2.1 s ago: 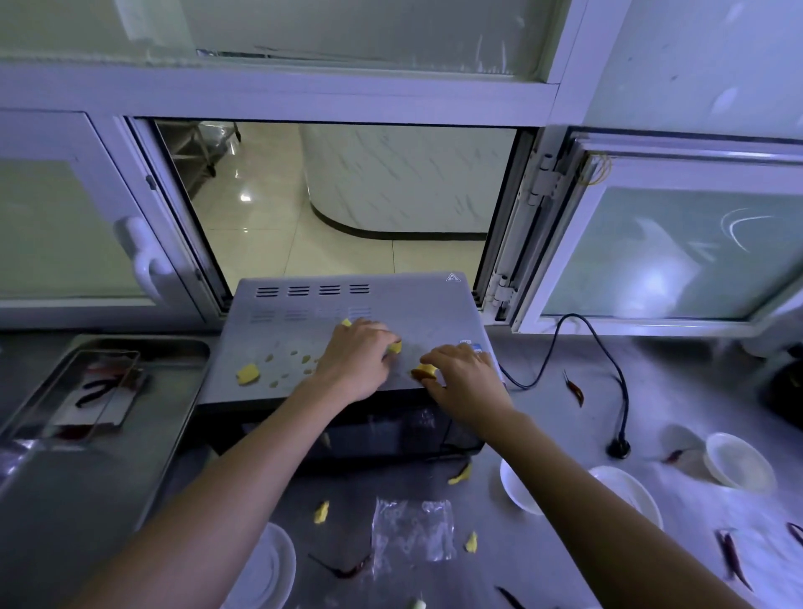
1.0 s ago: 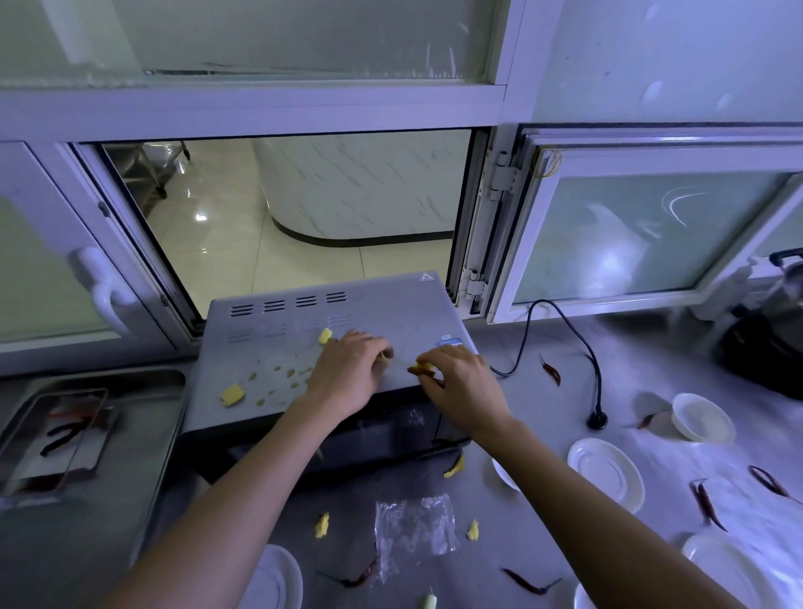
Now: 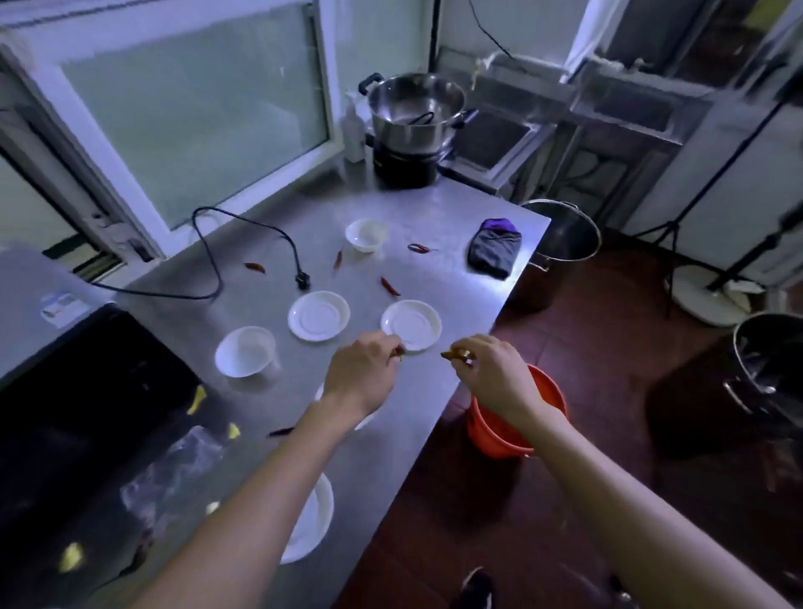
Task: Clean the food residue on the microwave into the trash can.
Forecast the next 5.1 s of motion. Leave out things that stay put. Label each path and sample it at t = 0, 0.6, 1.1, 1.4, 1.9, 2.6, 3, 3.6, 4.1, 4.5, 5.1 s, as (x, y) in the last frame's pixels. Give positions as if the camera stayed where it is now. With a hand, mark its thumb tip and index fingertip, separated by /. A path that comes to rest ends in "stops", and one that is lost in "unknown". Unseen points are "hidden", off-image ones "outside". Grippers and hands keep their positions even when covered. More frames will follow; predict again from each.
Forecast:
small yellow food scrap: (399, 350) (499, 355) (554, 358) (551, 360) (538, 380) (525, 390) (520, 400) hidden hidden hidden hidden
thin yellow food scrap: (454, 355) (615, 411) (587, 372) (574, 377) (548, 396) (533, 401) (528, 399) hidden hidden hidden hidden
left hand: (407, 355)/(411, 354) (576, 392)/(576, 390) (558, 360)/(559, 358) (555, 359)/(556, 356) (536, 378)/(537, 378) (523, 386)/(526, 388) (519, 396)/(522, 397) (521, 405)/(520, 405) (526, 385)/(523, 385) (545, 349)/(540, 344) (535, 318)/(522, 307)
right hand: (467, 363)/(462, 356) (614, 413)/(610, 407) (589, 372)/(583, 371) (574, 375)/(570, 376) (549, 395)/(546, 394) (534, 400)/(534, 400) (540, 404)/(535, 403) (542, 410)/(538, 407) (558, 394)/(553, 390) (577, 356)/(570, 352) (582, 305)/(570, 299)

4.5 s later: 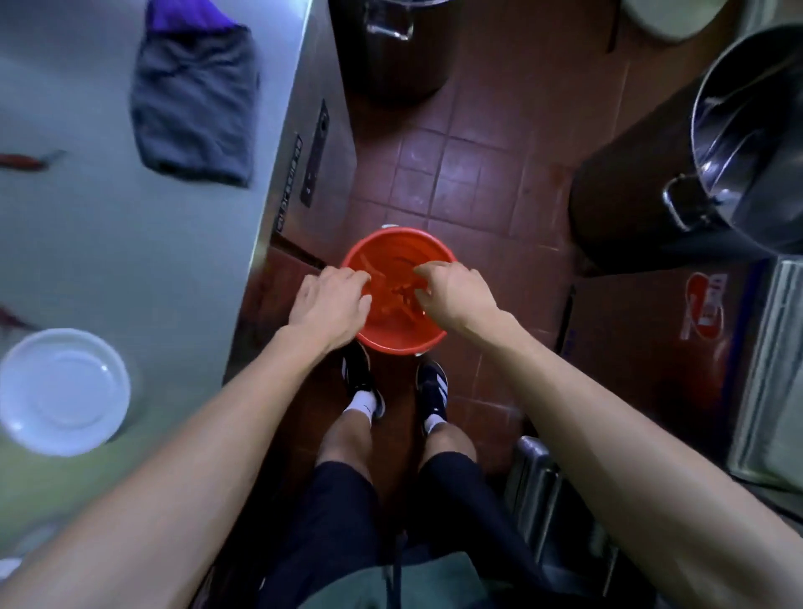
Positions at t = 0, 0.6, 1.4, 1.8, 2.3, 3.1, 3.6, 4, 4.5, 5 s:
left hand: (367, 295)/(365, 276) (226, 410)/(206, 364) outside outside outside outside outside outside outside outside
right hand: (423, 290)/(416, 275) (330, 341)/(311, 311) outside outside outside outside outside outside outside outside

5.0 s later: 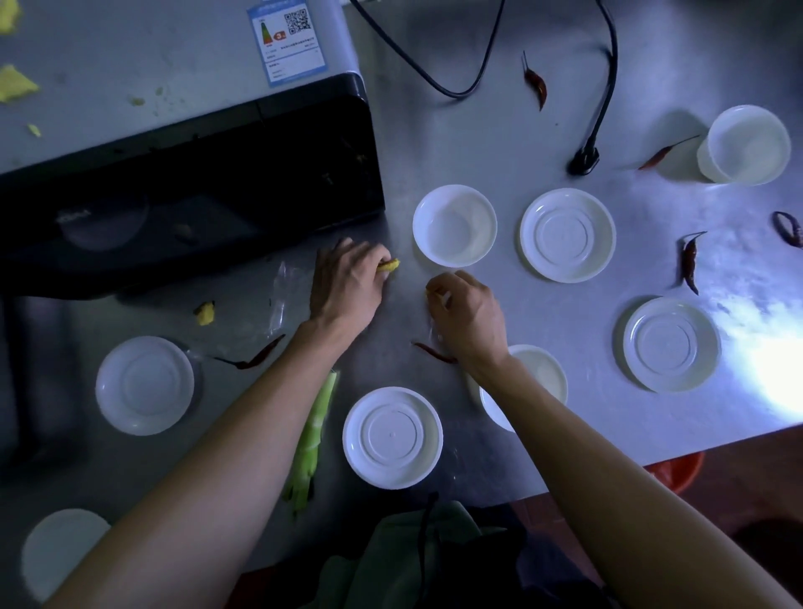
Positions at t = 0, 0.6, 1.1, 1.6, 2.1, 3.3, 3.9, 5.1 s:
small yellow food chunk: (429, 293) (453, 371) (597, 536) outside outside (693, 468) (665, 456) hidden
long yellow food scrap: (389, 265) (393, 364) (522, 468) (724, 597) outside (687, 436) (668, 435) (636, 440)
left hand: (380, 271)/(381, 267) (390, 380)/(387, 376) (525, 504)/(525, 494) outside outside (699, 442)/(700, 439) (680, 437)/(679, 434) (645, 443)/(647, 438)
right hand: (437, 299)/(433, 296) (462, 380)/(456, 376) (608, 551)/(604, 542) outside outside (696, 472)/(692, 468) (670, 466)/(667, 459) (662, 471)/(660, 458)

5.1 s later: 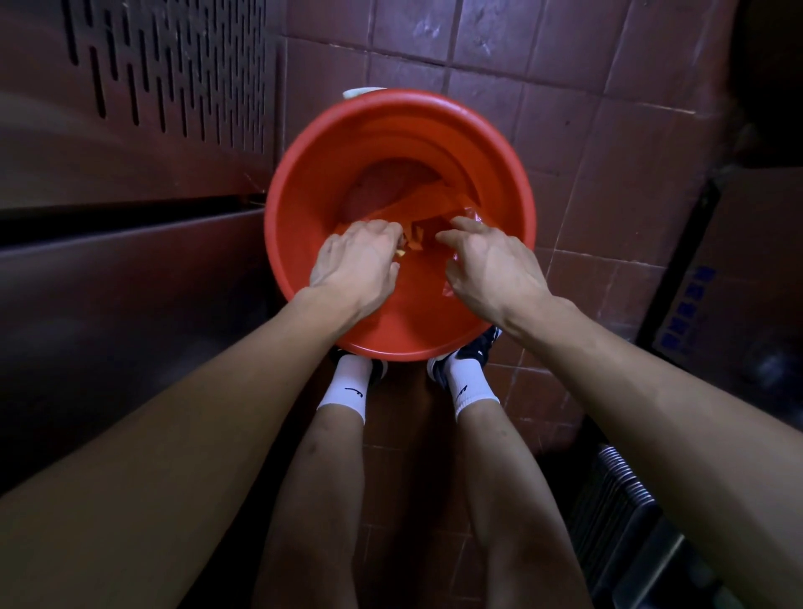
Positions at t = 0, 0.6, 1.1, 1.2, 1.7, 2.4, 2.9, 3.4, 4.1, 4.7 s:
left hand: (394, 257)/(395, 239) (349, 302)/(358, 281) (335, 326)/(345, 296) (340, 338)/(346, 301) outside/(249, 470) unknown
right hand: (458, 260)/(444, 234) (455, 264)/(438, 241) (447, 302)/(434, 274) (456, 323)/(445, 289) unknown

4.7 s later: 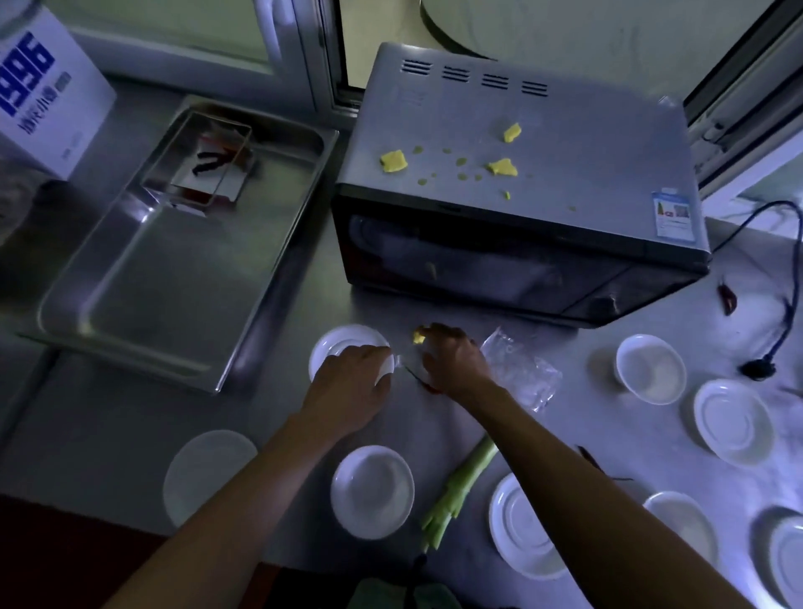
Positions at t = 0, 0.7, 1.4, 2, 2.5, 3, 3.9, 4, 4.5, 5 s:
yellow food chunk with brown peel: (419, 337) (422, 337) (456, 307) (448, 191) (445, 168) (450, 196) (494, 388) (527, 438) outside outside
square yellow food chunk: (394, 161) (394, 161) (394, 161) (394, 161) (399, 161) hidden hidden hidden hidden outside
left hand: (391, 371)/(391, 353) (378, 345)/(388, 324) (407, 308)/(418, 278) (390, 169)/(392, 143) (398, 164)/(399, 150) (374, 170)/(382, 171) (428, 354)/(428, 356) (452, 388)/(448, 393) outside outside
right hand: (430, 353)/(420, 338) (422, 344)/(420, 336) (456, 314)/(457, 294) (449, 197)/(449, 173) (443, 177)/(444, 152) (449, 204)/(452, 179) (496, 409)/(494, 397) (519, 447)/(517, 441) outside outside

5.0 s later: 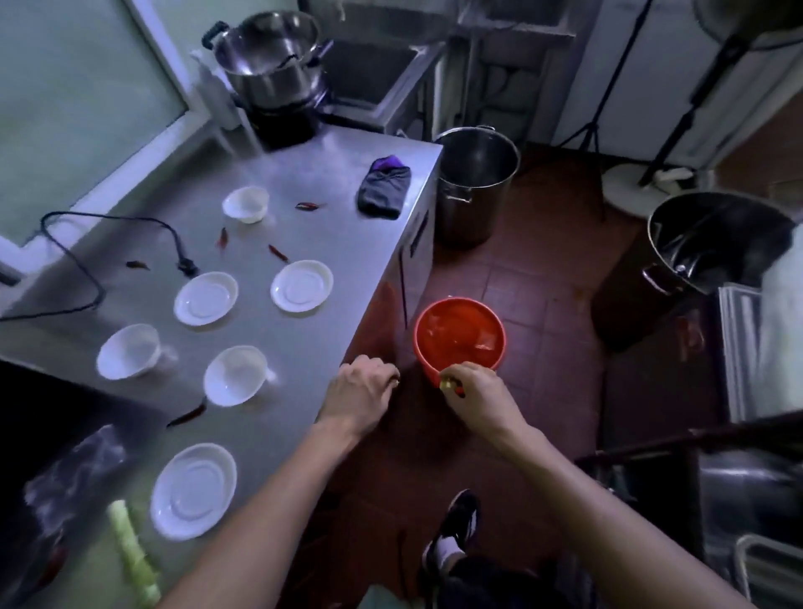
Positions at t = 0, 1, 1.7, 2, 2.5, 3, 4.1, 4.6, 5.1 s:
yellow food chunk with brown peel: (449, 383) (488, 301) (472, 317) (473, 321) (468, 329) hidden hidden hidden hidden
square yellow food chunk: (394, 380) (451, 288) (454, 298) (462, 300) (462, 311) (454, 329) hidden hidden hidden
left hand: (393, 379)/(396, 377) (453, 282)/(454, 284) (454, 293)/(456, 294) (462, 296)/(463, 297) (462, 307)/(463, 309) (453, 325)/(454, 327) (453, 317)/(452, 317) (453, 256)/(450, 251) (432, 240)/(420, 227)
right hand: (447, 384)/(441, 378) (487, 301)/(483, 299) (473, 317)/(470, 316) (474, 322)/(471, 321) (469, 329)/(467, 329) (470, 340)/(468, 339) (485, 315)/(482, 312) (484, 262)/(482, 253) (467, 230)/(455, 213)

